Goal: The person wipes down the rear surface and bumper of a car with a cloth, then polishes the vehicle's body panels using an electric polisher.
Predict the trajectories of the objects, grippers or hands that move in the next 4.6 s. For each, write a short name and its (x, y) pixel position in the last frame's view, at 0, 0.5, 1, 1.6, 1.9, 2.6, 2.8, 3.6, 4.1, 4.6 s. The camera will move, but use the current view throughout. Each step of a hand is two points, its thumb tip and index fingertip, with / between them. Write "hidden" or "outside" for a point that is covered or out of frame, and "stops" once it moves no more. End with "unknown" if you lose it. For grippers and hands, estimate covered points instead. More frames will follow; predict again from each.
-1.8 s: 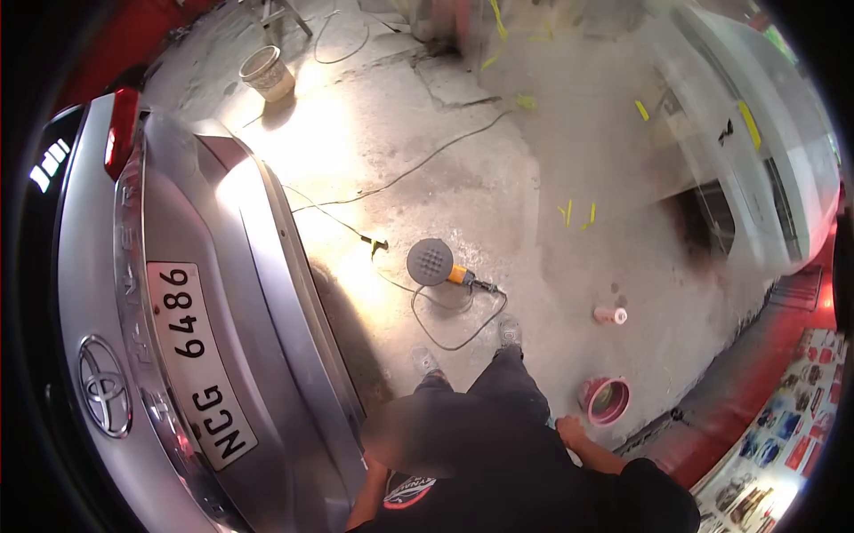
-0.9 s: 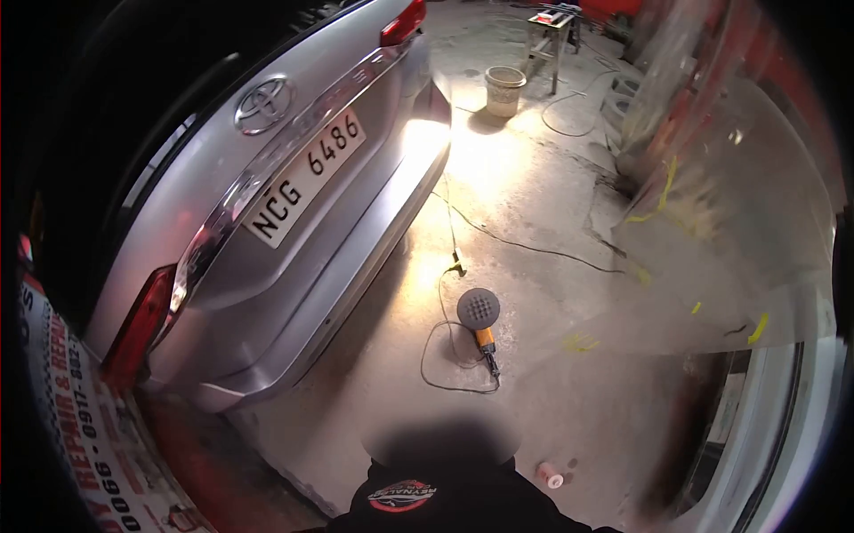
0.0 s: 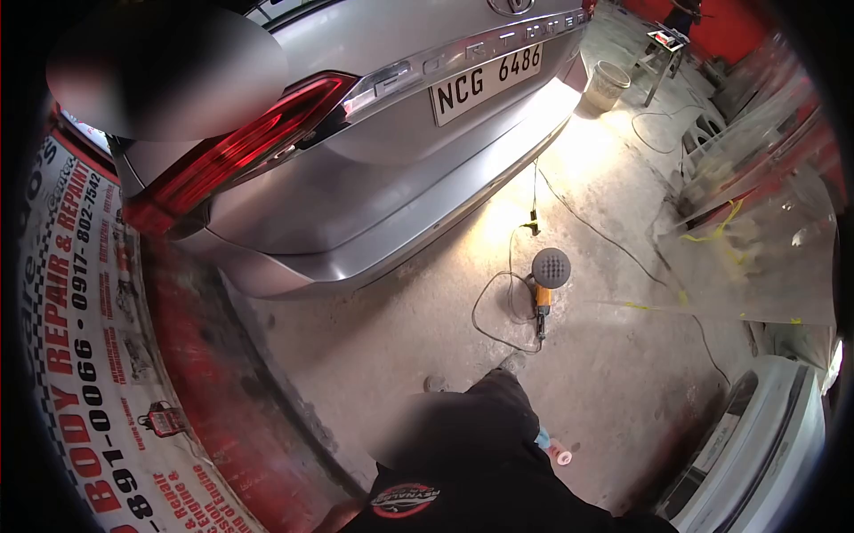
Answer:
white wiping cloth: hidden hidden (419, 379) (514, 368) (526, 401) (506, 418) (499, 435) (554, 491) (553, 470) (552, 470)
left hand: (374, 504)/(371, 507) (392, 500)/(384, 505) (450, 355)/(445, 360) (532, 340)/(530, 339) (532, 364)/(532, 362) (542, 411)/(536, 420) (537, 421)/(531, 432) (510, 411)/(505, 411) (504, 393)/(499, 393) (520, 320)/(513, 317)
right hand: (539, 448)/(540, 448) (557, 417)/(557, 417) (546, 346)/(549, 342) (538, 345)/(529, 345) (548, 390)/(545, 391) (538, 435)/(533, 432) (538, 433)/(529, 425) (571, 479)/(569, 484) (565, 457)/(564, 467) (555, 449)/(567, 457)

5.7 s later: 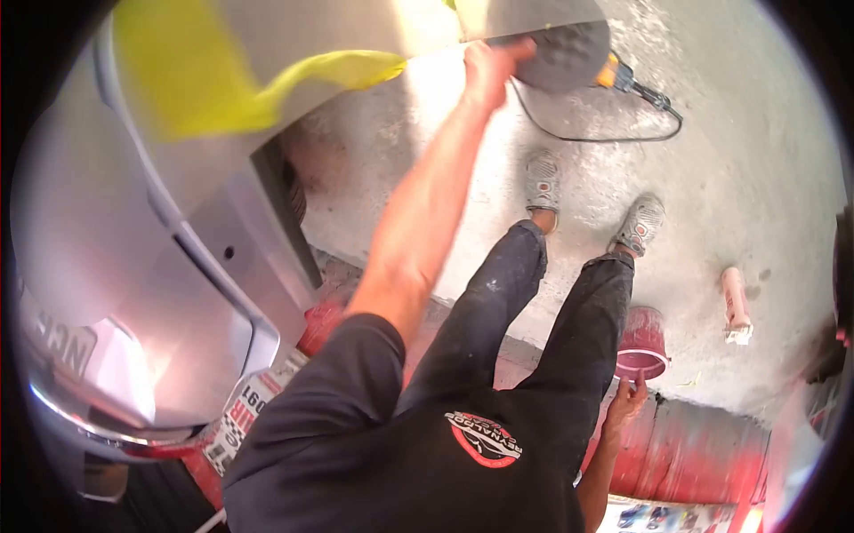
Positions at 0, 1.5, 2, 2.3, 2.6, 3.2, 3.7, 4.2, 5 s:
orange electric polisher with gray foam pad: (594, 64) (340, 470) (357, 441) (353, 415) (361, 400) (352, 372) (340, 361) (322, 338) (307, 339)
left hand: (528, 48)/(517, 39) (289, 507)/(288, 492) (325, 468)/(329, 459) (303, 453)/(310, 446) (314, 481)/(304, 466) (344, 420)/(331, 420) (344, 400)/(334, 403) (328, 376)/(315, 378) (283, 371)/(282, 370)
right hand: (626, 378)/(641, 370) (387, 478)/(362, 455) (392, 484)/(382, 460) (404, 474)/(400, 444) (407, 447)/(416, 432) (387, 412)/(394, 387) (374, 404)/(379, 381) (359, 385)/(361, 368) (352, 405)/(357, 388)

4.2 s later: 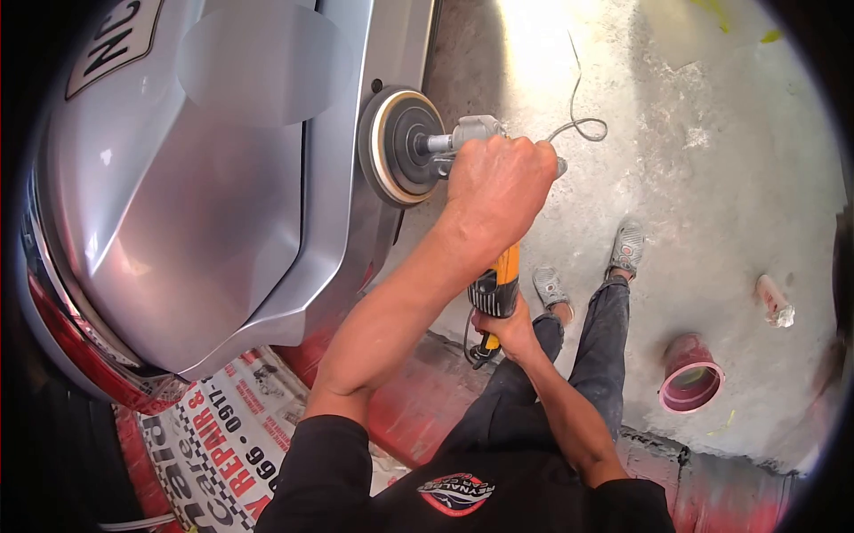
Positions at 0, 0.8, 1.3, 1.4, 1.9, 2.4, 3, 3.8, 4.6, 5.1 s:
orange electric polisher with gray foam pad: (478, 193) (487, 144) outside outside outside (493, 93) (322, 4) hidden (260, 104) outside
left hand: (533, 182)/(519, 172) (521, 95)/(517, 97) outside outside outside (494, 31)/(474, 24) (259, 62)/(231, 82) unknown
right hand: (475, 321)/(484, 293) (499, 309)/(512, 280) (559, 77)/(566, 64) (559, 32)/(567, 25) (567, 41)/(571, 30) (566, 282)/(581, 232) outside unknown

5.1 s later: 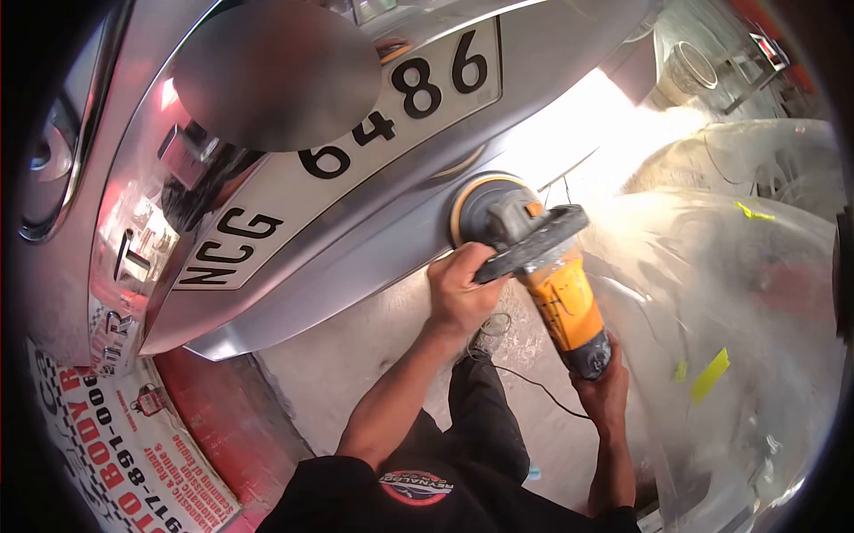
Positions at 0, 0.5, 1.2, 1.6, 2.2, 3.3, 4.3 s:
orange electric polisher with gray foam pad: (540, 256) (512, 287) (502, 253) (478, 281) (485, 297) (426, 297) (476, 356)
left hand: (509, 262)/(495, 263) (477, 303)/(462, 308) (462, 271)/(445, 269) (446, 306)/(433, 312) (467, 315)/(454, 319) (437, 311)/(427, 299) (488, 377)/(484, 375)
right hand: (576, 371)/(604, 332) (568, 385)/(590, 339) (562, 374)/(586, 331) (556, 366)/(573, 323) (554, 363)/(559, 326) (493, 382)/(488, 353) (527, 430)/(526, 397)

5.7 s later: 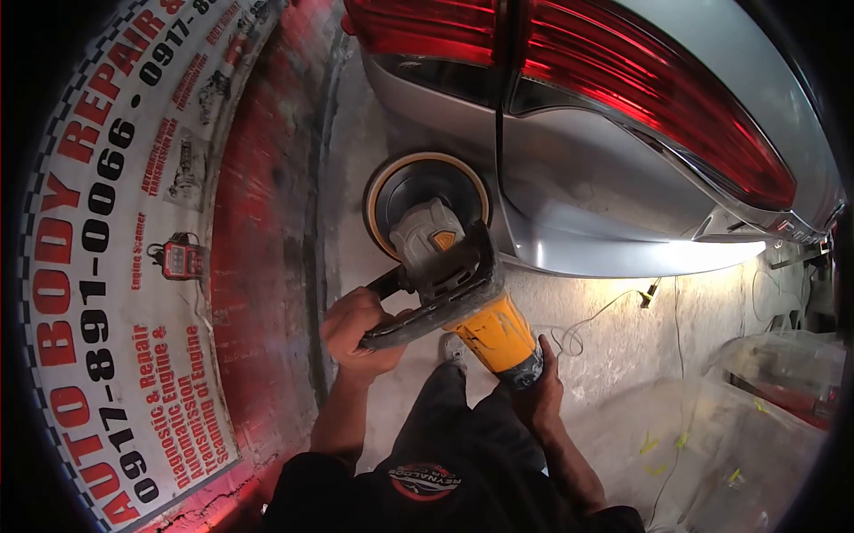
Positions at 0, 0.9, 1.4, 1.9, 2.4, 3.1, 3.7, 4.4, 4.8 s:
orange electric polisher with gray foam pad: (460, 290) (538, 309) (620, 325) (673, 341) (595, 310) (619, 326) (634, 338) (652, 344) (517, 343)
left hand: (412, 312)/(388, 321) (480, 370)/(443, 377) (584, 386)/(544, 398) (659, 404)/(641, 407) (544, 375)/(508, 392) (570, 388)/(535, 399) (633, 399)/(606, 413) (635, 415)/(621, 414) (448, 454)/(401, 456)
right hand: (506, 377)/(545, 335) (562, 418)/(623, 377) (607, 420)/(664, 390) (628, 426)/(681, 404) (598, 409)/(654, 375) (615, 421)/(667, 390) (612, 412)/(666, 383) (608, 422)/(660, 398) (505, 434)/(571, 406)

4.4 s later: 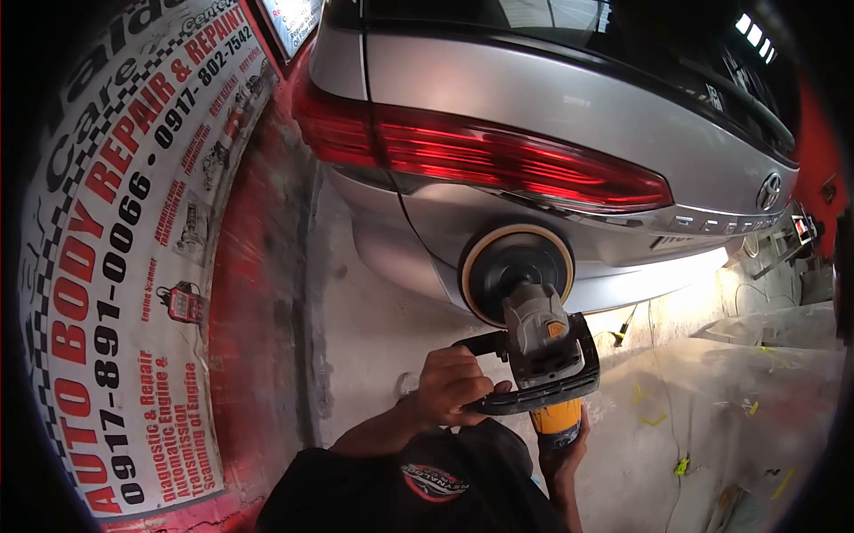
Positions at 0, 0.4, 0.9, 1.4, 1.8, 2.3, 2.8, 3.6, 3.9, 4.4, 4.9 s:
orange electric polisher with gray foam pad: (544, 349) (416, 347) (362, 271) (636, 285) (749, 311) (722, 280) (345, 182) (685, 334) (705, 332) (438, 207) (231, 127)
left hand: (505, 394)/(486, 389) (342, 390)/(314, 384) (239, 287)/(207, 298) (608, 329)/(597, 347) (771, 342)/(791, 333) (756, 336)/(754, 322) (206, 198)/(189, 194) (695, 358)/(709, 351) (742, 360)/(748, 347) (272, 260)/(216, 213) (173, 130)/(163, 133)
right hand: (537, 431)/(585, 405) (439, 440)/(491, 412) (412, 439)/(492, 384) (559, 437)/(631, 382) (642, 418)/(683, 391) (626, 429)/(673, 392) (427, 388)/(503, 321) (569, 462)/(622, 435) (587, 454)/(639, 426) (439, 415)/(522, 374) (299, 309)/(350, 227)

